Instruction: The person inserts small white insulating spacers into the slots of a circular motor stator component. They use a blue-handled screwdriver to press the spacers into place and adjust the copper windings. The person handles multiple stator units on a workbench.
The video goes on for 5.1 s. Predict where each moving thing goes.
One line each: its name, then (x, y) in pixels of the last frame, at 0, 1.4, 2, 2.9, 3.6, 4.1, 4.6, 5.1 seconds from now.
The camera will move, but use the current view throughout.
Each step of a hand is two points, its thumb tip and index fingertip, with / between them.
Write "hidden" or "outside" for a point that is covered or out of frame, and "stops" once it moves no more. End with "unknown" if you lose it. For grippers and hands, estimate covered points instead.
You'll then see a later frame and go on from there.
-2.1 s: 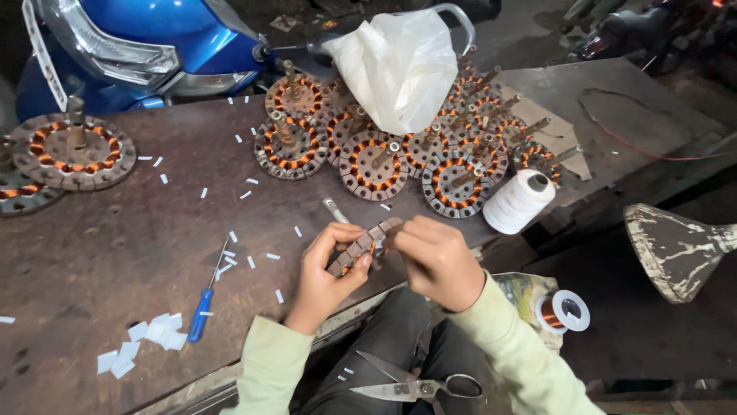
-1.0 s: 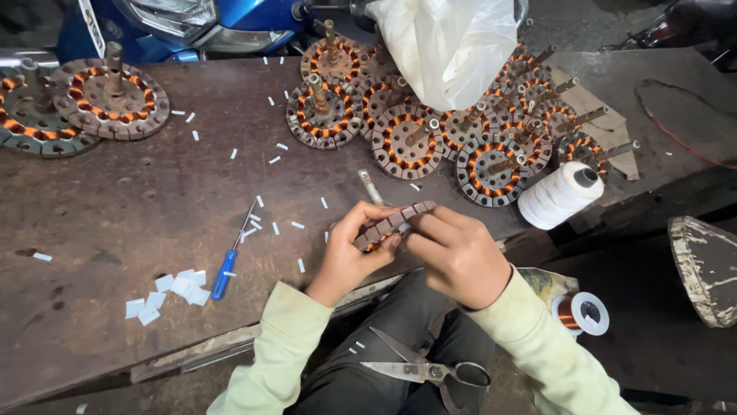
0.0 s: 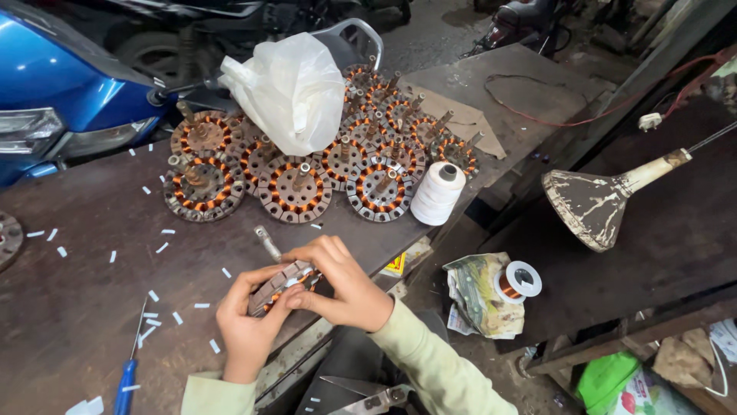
circular motor stator with copper windings and shaft: (282, 287) (284, 298) (289, 303) (305, 314) (308, 311) (295, 283) (294, 274) (300, 278)
small white insulating spacer: (293, 280) (292, 293) (299, 298) (308, 307) (308, 305) hidden hidden hidden
left hand: (292, 289)/(279, 273) (291, 301)/(276, 285) (297, 306)/(285, 289) (320, 329)/(298, 303) (323, 323)/(303, 298) (296, 294)/(281, 275) (291, 289)/(289, 261) (300, 289)/(294, 270)
right hand: (291, 305)/(290, 258) (286, 317)/(299, 279) (293, 322)/(301, 281) (303, 350)/(315, 292) (304, 338)/(319, 287) (289, 302)/(305, 260) (307, 270)/(308, 251) (315, 279)/(314, 257)

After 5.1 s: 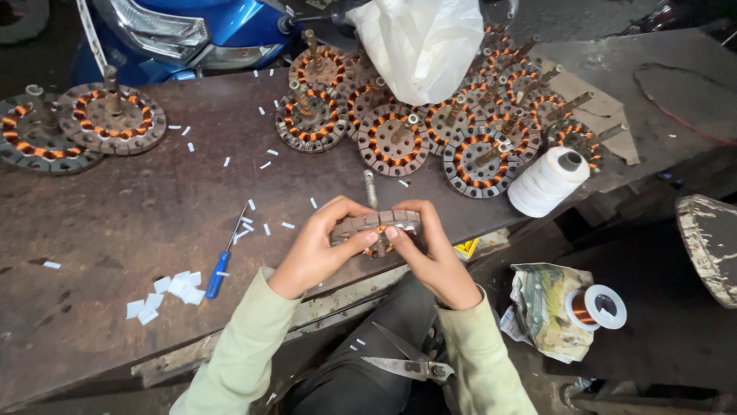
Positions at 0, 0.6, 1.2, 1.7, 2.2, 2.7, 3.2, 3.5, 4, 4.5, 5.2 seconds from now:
circular motor stator with copper windings and shaft: (377, 228) (385, 227) (374, 228) (376, 235) (379, 231) (387, 223) (389, 228) (391, 231) (399, 228) (399, 228) (392, 227)
blue-handled screwdriver: (225, 256) (225, 256) (176, 262) (444, 203) (449, 198) (318, 241) (336, 254) (300, 246) (259, 236) stops
left hand: (374, 238)/(372, 220) (366, 234)/(363, 211) (362, 236)/(363, 214) (371, 240)/(371, 217) (375, 239)/(375, 216) (369, 242)/(366, 215) (378, 251)/(367, 218) (390, 242)/(383, 212) (402, 238)/(396, 210) (401, 238)/(395, 211) (391, 235)/(387, 210)
right hand: (390, 234)/(393, 213) (275, 289)/(259, 268) (203, 268)/(176, 248) (431, 204)/(475, 188) (440, 197)/(472, 182) (336, 256)/(334, 237) (337, 260)/(333, 226) (254, 254)/(250, 244) (209, 283)/(202, 270) (202, 285)/(196, 270) (177, 278)/(183, 265)

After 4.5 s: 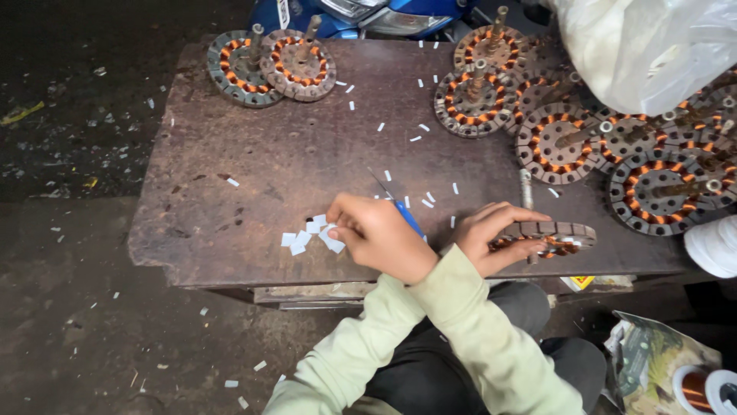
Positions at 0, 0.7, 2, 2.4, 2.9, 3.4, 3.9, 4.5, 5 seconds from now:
circular motor stator with copper windings and shaft: (540, 239) (531, 236) (523, 233) (522, 235) (529, 234) (532, 231) (530, 230) (524, 237) (520, 288)
small white insulating spacer: (333, 228) hidden (538, 239) (537, 239) (545, 239) (546, 236) (547, 233) (541, 244) (528, 283)
left hand: (538, 249)/(541, 220) (527, 244)/(530, 216) (518, 244)/(520, 217) (523, 250)/(525, 224) (538, 249)/(538, 224) (531, 246)/(538, 220) (530, 247)/(533, 219) (532, 260)/(525, 224) (521, 299)/(524, 270)
right hand: (333, 236)/(332, 221) (314, 222)/(321, 212) (558, 264)/(550, 246) (560, 263)/(552, 249) (574, 280)/(555, 248) (551, 272)/(542, 248) (566, 262)/(549, 241) (553, 251)/(578, 212) (518, 306)/(547, 270)

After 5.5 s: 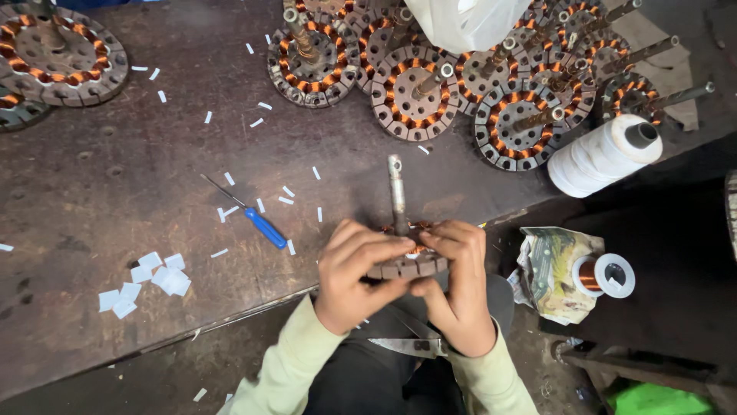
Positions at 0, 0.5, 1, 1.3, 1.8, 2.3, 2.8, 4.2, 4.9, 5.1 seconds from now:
circular motor stator with copper windings and shaft: (407, 263) (382, 209) (362, 227) (362, 231) (344, 223) (339, 235) (341, 255) (367, 244) (358, 257) (354, 252)
blue-handled screwdriver: (251, 213) (251, 213) (251, 213) (251, 213) (251, 213) (251, 213) (258, 215) (434, 253) (253, 307) (276, 304)
left hand: (414, 276)/(405, 242) (380, 223)/(371, 195) (356, 243)/(362, 213) (352, 248)/(345, 220) (326, 236)/(324, 204) (328, 256)/(318, 223) (344, 275)/(333, 239) (366, 269)/(358, 230) (358, 262)/(362, 244) (334, 311)/(328, 301)
right hand: (402, 281)/(427, 236) (393, 216)/(400, 192) (375, 233)/(382, 206) (371, 239)/(379, 210) (398, 220)/(408, 194) (408, 187)/(410, 180) (267, 241)/(289, 202) (459, 244)/(459, 232) (281, 304)/(298, 278) (277, 298)/(293, 275)

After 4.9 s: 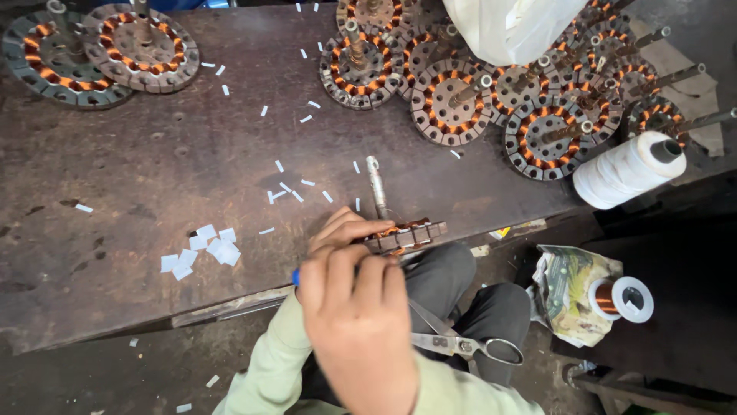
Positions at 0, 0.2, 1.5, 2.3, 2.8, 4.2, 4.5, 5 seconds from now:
circular motor stator with copper windings and shaft: (397, 240) (391, 238) (385, 244) (383, 245) (381, 242) (383, 239) (383, 225) (397, 205)
blue-handled screwdriver: (302, 276) (325, 274) (481, 265) (470, 265) (471, 246) (409, 325) (534, 222) (390, 164)
left hand: (396, 245)/(401, 229) (370, 289)/(365, 280) (386, 266)/(376, 227) (385, 266)/(375, 228) (383, 264)/(373, 226) (381, 259)/(373, 221) (379, 241)/(371, 209) (390, 213)/(376, 189)
right hand: (323, 278)/(341, 255) (317, 274)/(333, 254) (506, 276)/(510, 267) (482, 266)/(503, 269) (506, 232)/(497, 240) (378, 367)/(428, 336) (581, 217)/(559, 215) (370, 152)/(385, 134)

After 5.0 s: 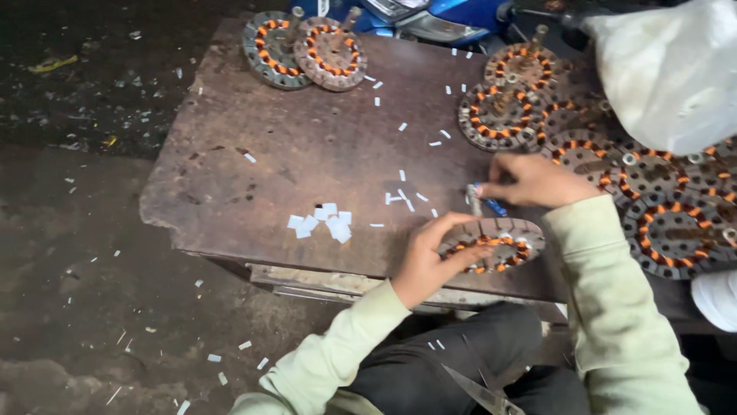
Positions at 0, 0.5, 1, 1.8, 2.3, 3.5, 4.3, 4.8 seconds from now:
circular motor stator with copper windings and shaft: (492, 246) (508, 244) (497, 254) (493, 258) (497, 264) (507, 259) (484, 301) (484, 314)
small white insulating spacer: hidden (334, 211) (386, 228) (500, 264) (507, 275) (518, 264) (483, 306) (485, 312)
left hand: (483, 250)/(477, 224) (500, 257)/(488, 228) (491, 273)/(487, 238) (482, 272)/(486, 244) (490, 278)/(493, 250) (504, 278)/(508, 246) (484, 319)/(484, 279) (478, 331)/(486, 292)
right hand: (475, 191)/(493, 179) (358, 236)/(337, 220) (409, 288)/(404, 270) (512, 292)/(512, 269) (534, 296)/(518, 277) (520, 310)/(517, 274) (466, 325)/(513, 290) (473, 333)/(513, 303)

